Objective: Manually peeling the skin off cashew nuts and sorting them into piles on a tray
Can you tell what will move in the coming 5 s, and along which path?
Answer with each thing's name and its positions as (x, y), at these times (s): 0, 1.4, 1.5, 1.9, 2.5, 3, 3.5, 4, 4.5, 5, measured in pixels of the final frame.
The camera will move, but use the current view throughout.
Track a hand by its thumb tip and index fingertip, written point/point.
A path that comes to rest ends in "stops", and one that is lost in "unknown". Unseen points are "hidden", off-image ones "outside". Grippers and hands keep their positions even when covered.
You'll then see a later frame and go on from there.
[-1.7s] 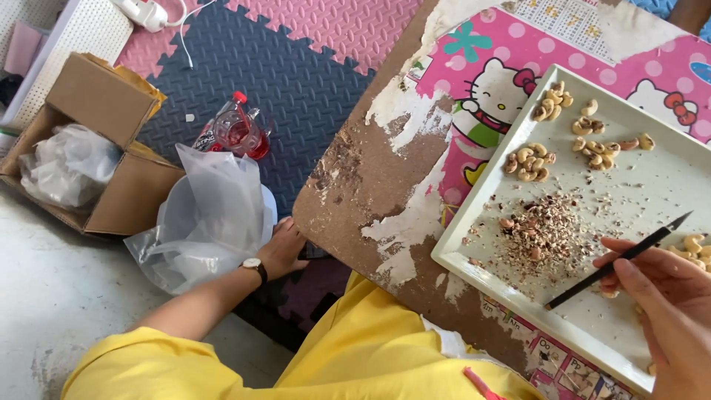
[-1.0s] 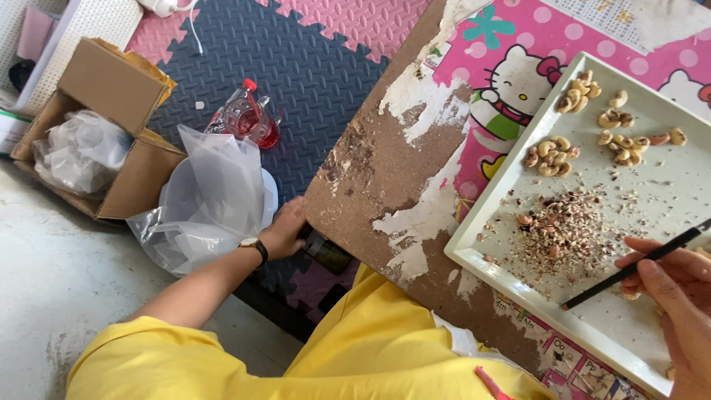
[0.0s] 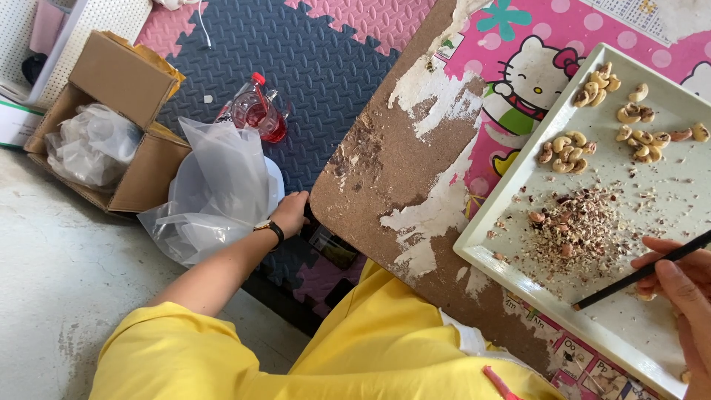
black craft knife: (647, 268) (662, 266) (666, 268) (675, 274) (673, 214) (651, 102) outside (695, 253) (671, 254) (656, 252)
cashew nut: hidden hidden hidden hidden hidden hidden (655, 167) (679, 234) (681, 247) (674, 248)
left hand: (302, 220)/(308, 204) (314, 266)/(331, 230) (317, 274)/(342, 241) (315, 299)/(347, 261) (604, 254)/(687, 140) (639, 117)/(657, 125) (707, 150)/outside outside outside outside
right hand: (666, 261)/(650, 242) (661, 276)/(663, 245) (667, 276)/(662, 246) (672, 281)/(670, 251) (692, 221)/(682, 197) (595, 119)/(598, 105) (677, 177)/(661, 156) (701, 256)/(695, 224) (691, 267)/(696, 234) (681, 265)/(693, 242)

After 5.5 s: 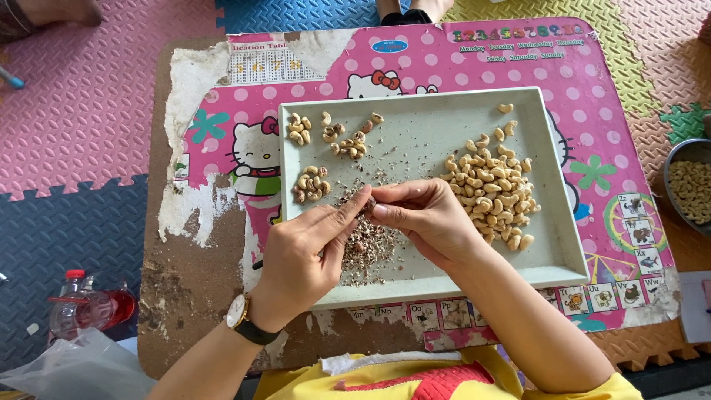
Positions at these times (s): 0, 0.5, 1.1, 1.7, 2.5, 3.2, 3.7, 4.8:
right hand: (379, 212)/(378, 193) (378, 213)/(378, 194) (377, 211)/(375, 190) (375, 214)/(376, 192) (377, 218)/(375, 196) (368, 216)/(373, 193) stops

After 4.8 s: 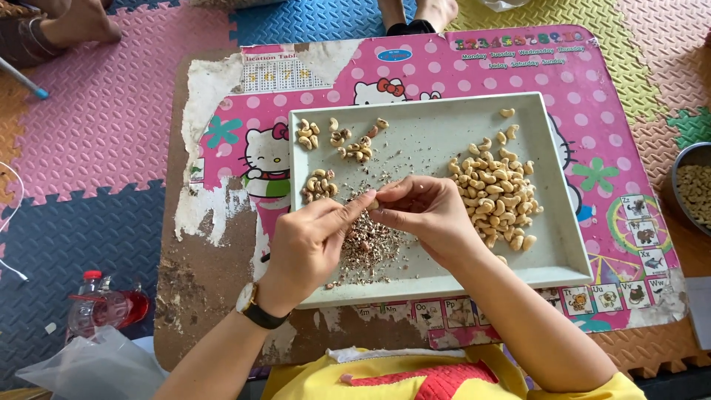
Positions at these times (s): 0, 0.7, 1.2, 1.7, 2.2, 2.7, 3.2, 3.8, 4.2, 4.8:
right hand: (374, 217)/(381, 198) (376, 217)/(379, 199) (384, 210)/(375, 194) (388, 204)/(374, 195) stops

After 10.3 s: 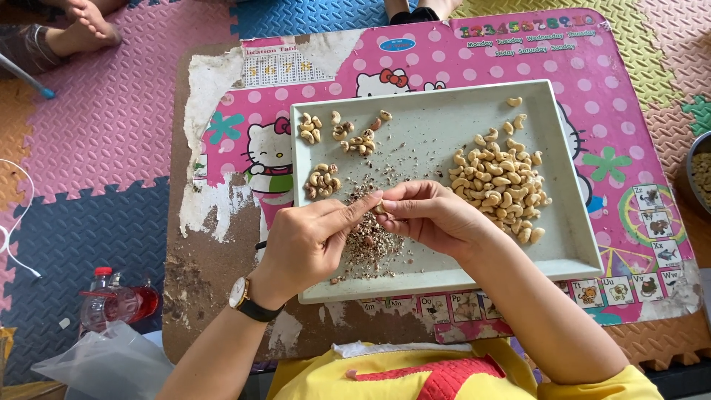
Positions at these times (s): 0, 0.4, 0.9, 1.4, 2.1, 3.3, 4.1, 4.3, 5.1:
cashew nut: (379, 208) (379, 211) (379, 205) (393, 206) (377, 205) stops
left hand: (355, 215)/(382, 199) (353, 211)/(378, 201) (360, 215)/(383, 198) (368, 222)/(385, 225) (351, 212)/(374, 191) (357, 217)/(381, 202) stops

